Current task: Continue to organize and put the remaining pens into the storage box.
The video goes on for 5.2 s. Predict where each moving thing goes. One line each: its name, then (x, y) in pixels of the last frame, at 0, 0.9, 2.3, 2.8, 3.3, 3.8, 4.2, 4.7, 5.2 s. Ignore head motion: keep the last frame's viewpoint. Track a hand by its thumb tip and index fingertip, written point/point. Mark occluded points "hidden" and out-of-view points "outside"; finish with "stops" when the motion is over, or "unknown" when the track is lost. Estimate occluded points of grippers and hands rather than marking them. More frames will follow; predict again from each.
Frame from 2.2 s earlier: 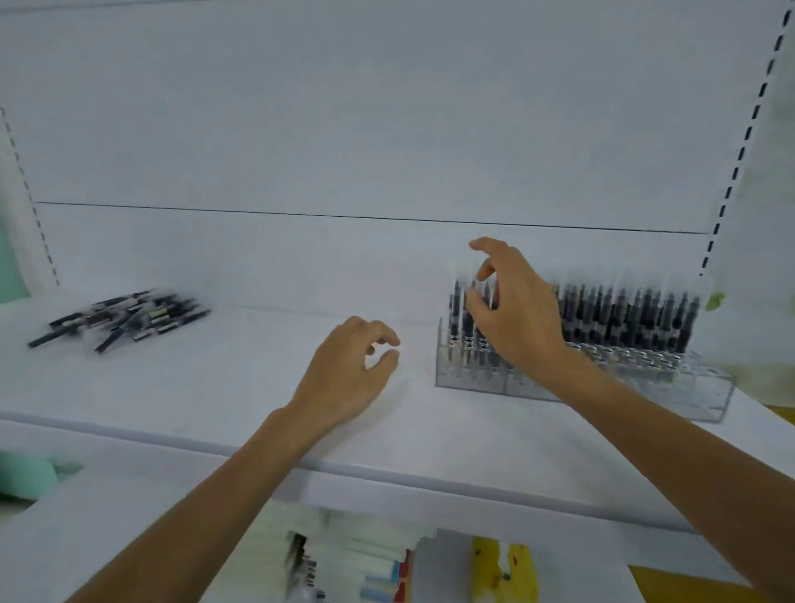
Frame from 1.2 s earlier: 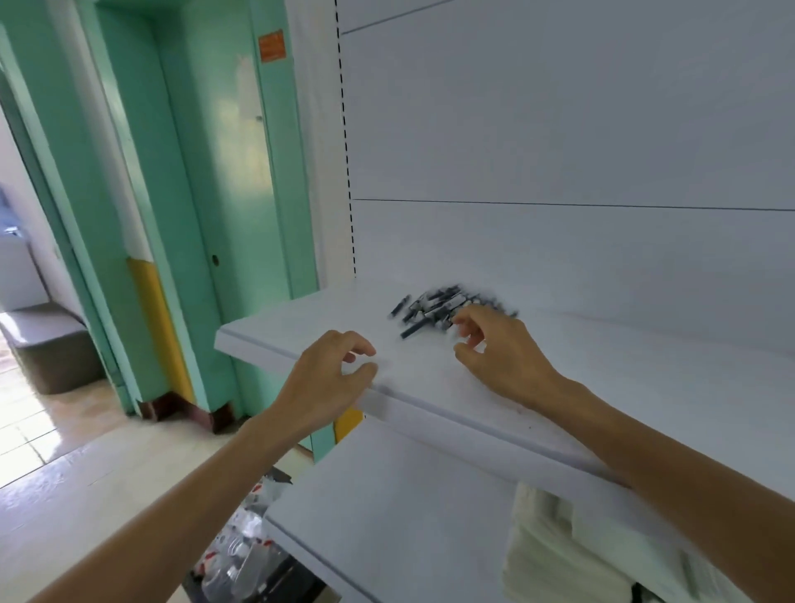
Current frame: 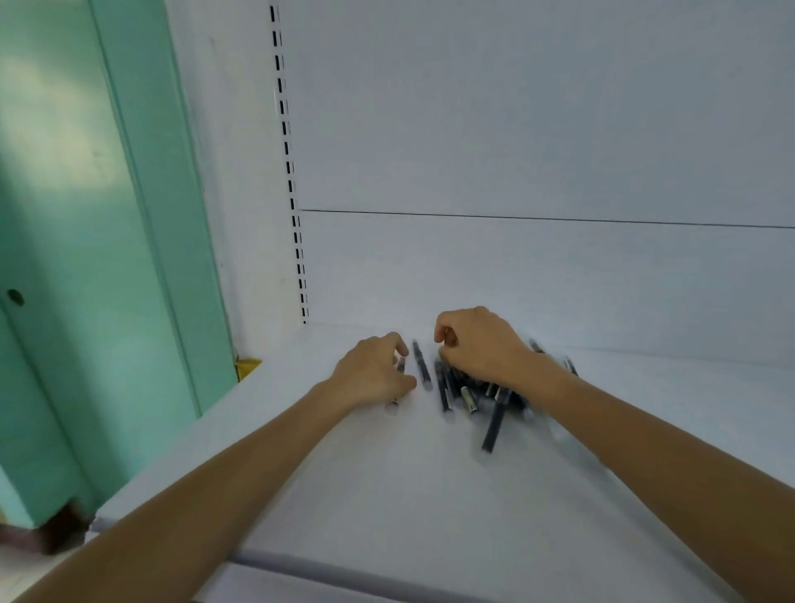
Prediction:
black pen with clear cap: (442, 385) (423, 389) outside outside outside outside hidden hidden hidden
black pen with clear cap: (421, 363) (387, 363) outside outside outside outside outside outside outside
black pen with clear cap: (399, 373) (384, 360) outside outside outside outside outside outside outside
left hand: (412, 376)/(405, 352) (400, 365)/(382, 354) outside outside outside outside outside outside outside
right hand: (447, 345)/(437, 340) (395, 365)/(409, 348) outside outside outside outside outside outside outside

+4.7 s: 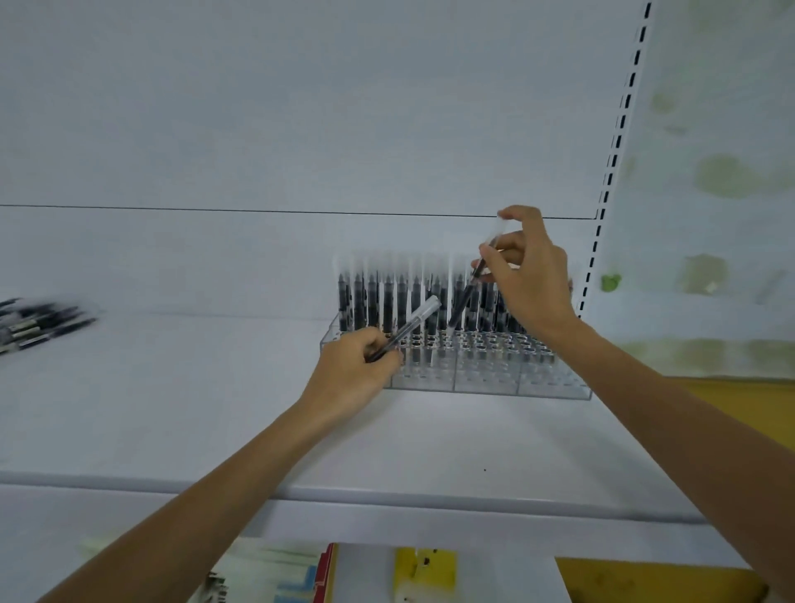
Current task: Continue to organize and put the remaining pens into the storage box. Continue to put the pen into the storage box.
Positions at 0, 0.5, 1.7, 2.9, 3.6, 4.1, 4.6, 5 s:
black pen with clear cap: (475, 279) (457, 297) hidden hidden hidden hidden hidden hidden
black pen with clear cap: (400, 332) (402, 313) hidden hidden hidden hidden hidden hidden
left hand: (398, 346)/(391, 363) (401, 324)/(402, 346) (413, 393)/(416, 397) outside outside outside outside outside
right hand: (486, 245)/(498, 213) (454, 269)/(461, 239) (466, 282)/(466, 242) outside outside outside outside outside

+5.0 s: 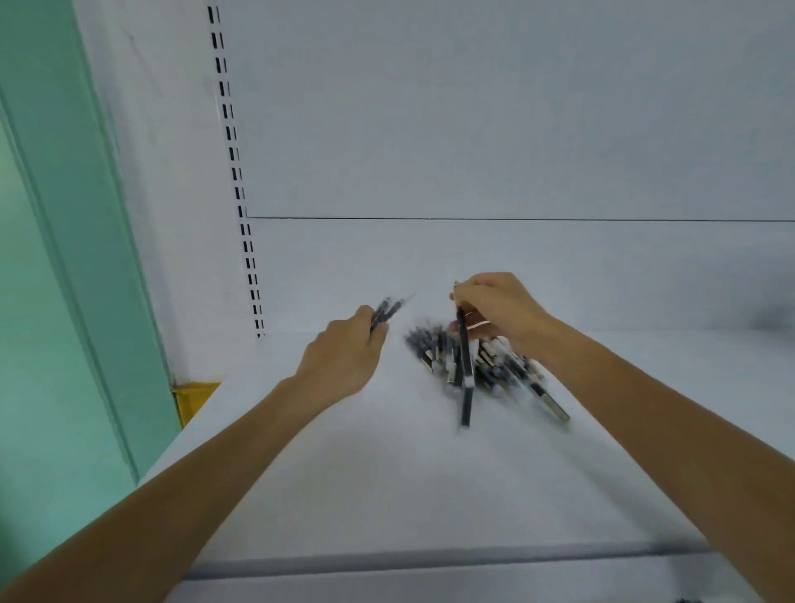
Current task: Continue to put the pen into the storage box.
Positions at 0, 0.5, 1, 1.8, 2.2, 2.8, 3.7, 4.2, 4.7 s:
black pen with clear cap: (465, 338) outside outside outside outside outside hidden hidden hidden
black pen with clear cap: (386, 316) outside outside outside outside outside outside hidden hidden
black pen with clear cap: (378, 313) outside outside outside outside outside outside outside outside
left hand: (385, 318)/(370, 338) outside outside outside outside outside outside outside outside
right hand: (454, 298)/(453, 305) outside outside outside outside outside outside outside outside

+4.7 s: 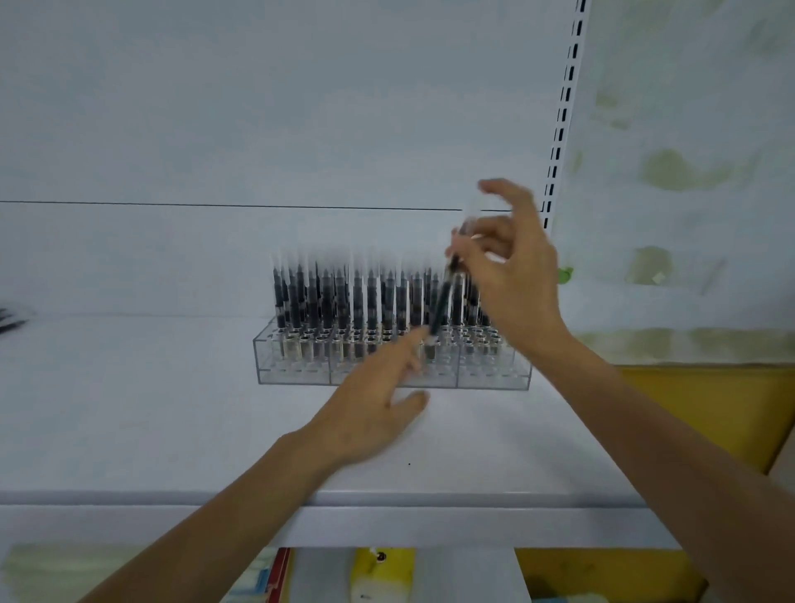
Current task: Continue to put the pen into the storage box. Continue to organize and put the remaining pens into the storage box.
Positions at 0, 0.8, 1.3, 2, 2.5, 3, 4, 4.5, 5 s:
black pen with clear cap: hidden hidden hidden hidden hidden outside outside (57, 369) (319, 520)
black pen with clear cap: hidden hidden hidden hidden hidden hidden outside outside (196, 428)
black pen with clear cap: hidden hidden hidden hidden hidden hidden outside outside (194, 408)
left hand: (436, 382)/(454, 329) (435, 407)/(447, 396) (170, 379)/(177, 378) outside outside outside outside outside (202, 437)/(167, 457)
right hand: (455, 239)/(472, 189) (445, 276)/(452, 242) (264, 248)/(251, 202) outside outside outside outside (54, 327)/(83, 260) (339, 451)/(379, 395)

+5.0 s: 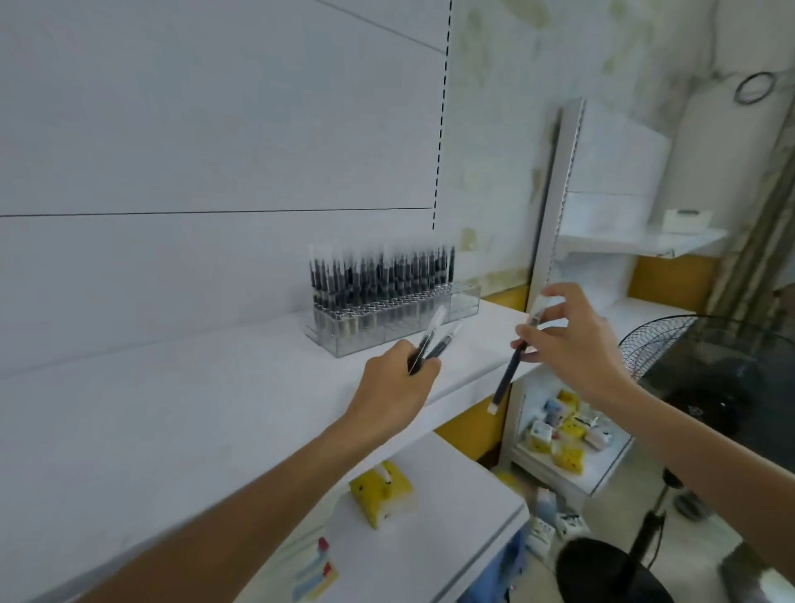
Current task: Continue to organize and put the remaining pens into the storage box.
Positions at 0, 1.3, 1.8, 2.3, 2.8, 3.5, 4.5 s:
black pen with clear cap: (515, 359) (448, 246) (441, 267) hidden hidden hidden hidden
black pen with clear cap: (437, 348) (439, 287) (449, 280) (448, 268) (461, 241) hidden hidden
black pen with clear cap: (425, 341) (434, 287) (442, 280) (449, 273) (453, 286) (466, 260) (464, 264)
left hand: (437, 354)/(424, 373) (439, 296)/(442, 310) (449, 288)/(450, 305) (452, 270)/(463, 283) (452, 293)/(460, 305) (472, 267)/(473, 274) (475, 307)/(471, 297)
right hand: (519, 324)/(534, 291) (445, 232)/(448, 207) (438, 262)/(433, 234) (445, 266)/(438, 246) (461, 229)/(462, 198) (467, 259)/(465, 234) (459, 253)/(453, 229)

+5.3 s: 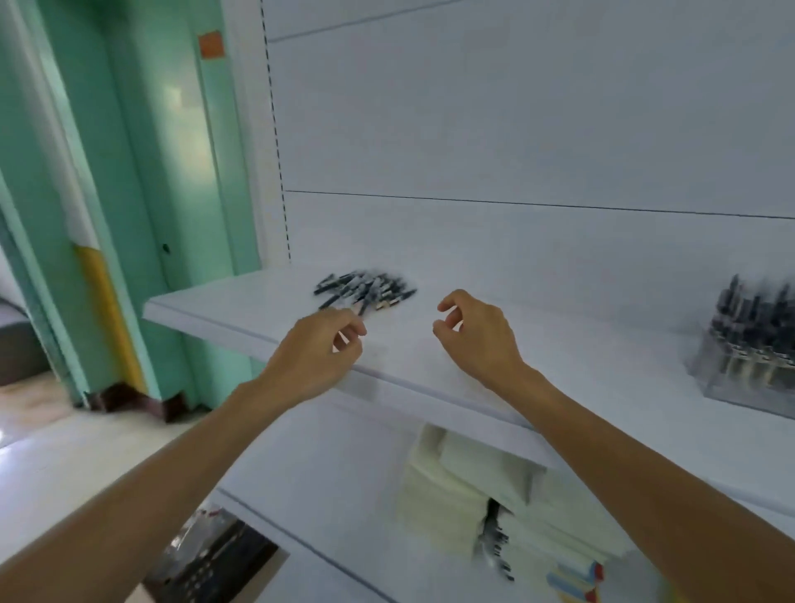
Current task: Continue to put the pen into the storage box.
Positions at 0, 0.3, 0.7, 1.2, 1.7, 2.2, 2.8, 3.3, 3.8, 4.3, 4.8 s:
black pen with clear cap: hidden hidden hidden (376, 311) (381, 297) (399, 301) outside outside outside outside outside
pair of black pens with clear caps: hidden hidden hidden (328, 279) (336, 276) (341, 253) (632, 340) outside outside outside outside
left hand: (356, 339)/(367, 335) (317, 325)/(325, 322) (337, 289)/(331, 284) (346, 276)/(339, 275) (339, 281)/(326, 282) (341, 253)/(338, 262) (620, 362)/(611, 358) outside outside outside outside
right hand: (437, 316)/(438, 303) (379, 304)/(380, 299) (380, 277)/(376, 271) (363, 282)/(374, 276) (378, 261)/(385, 255) (409, 260)/(407, 237) outside outside outside outside outside

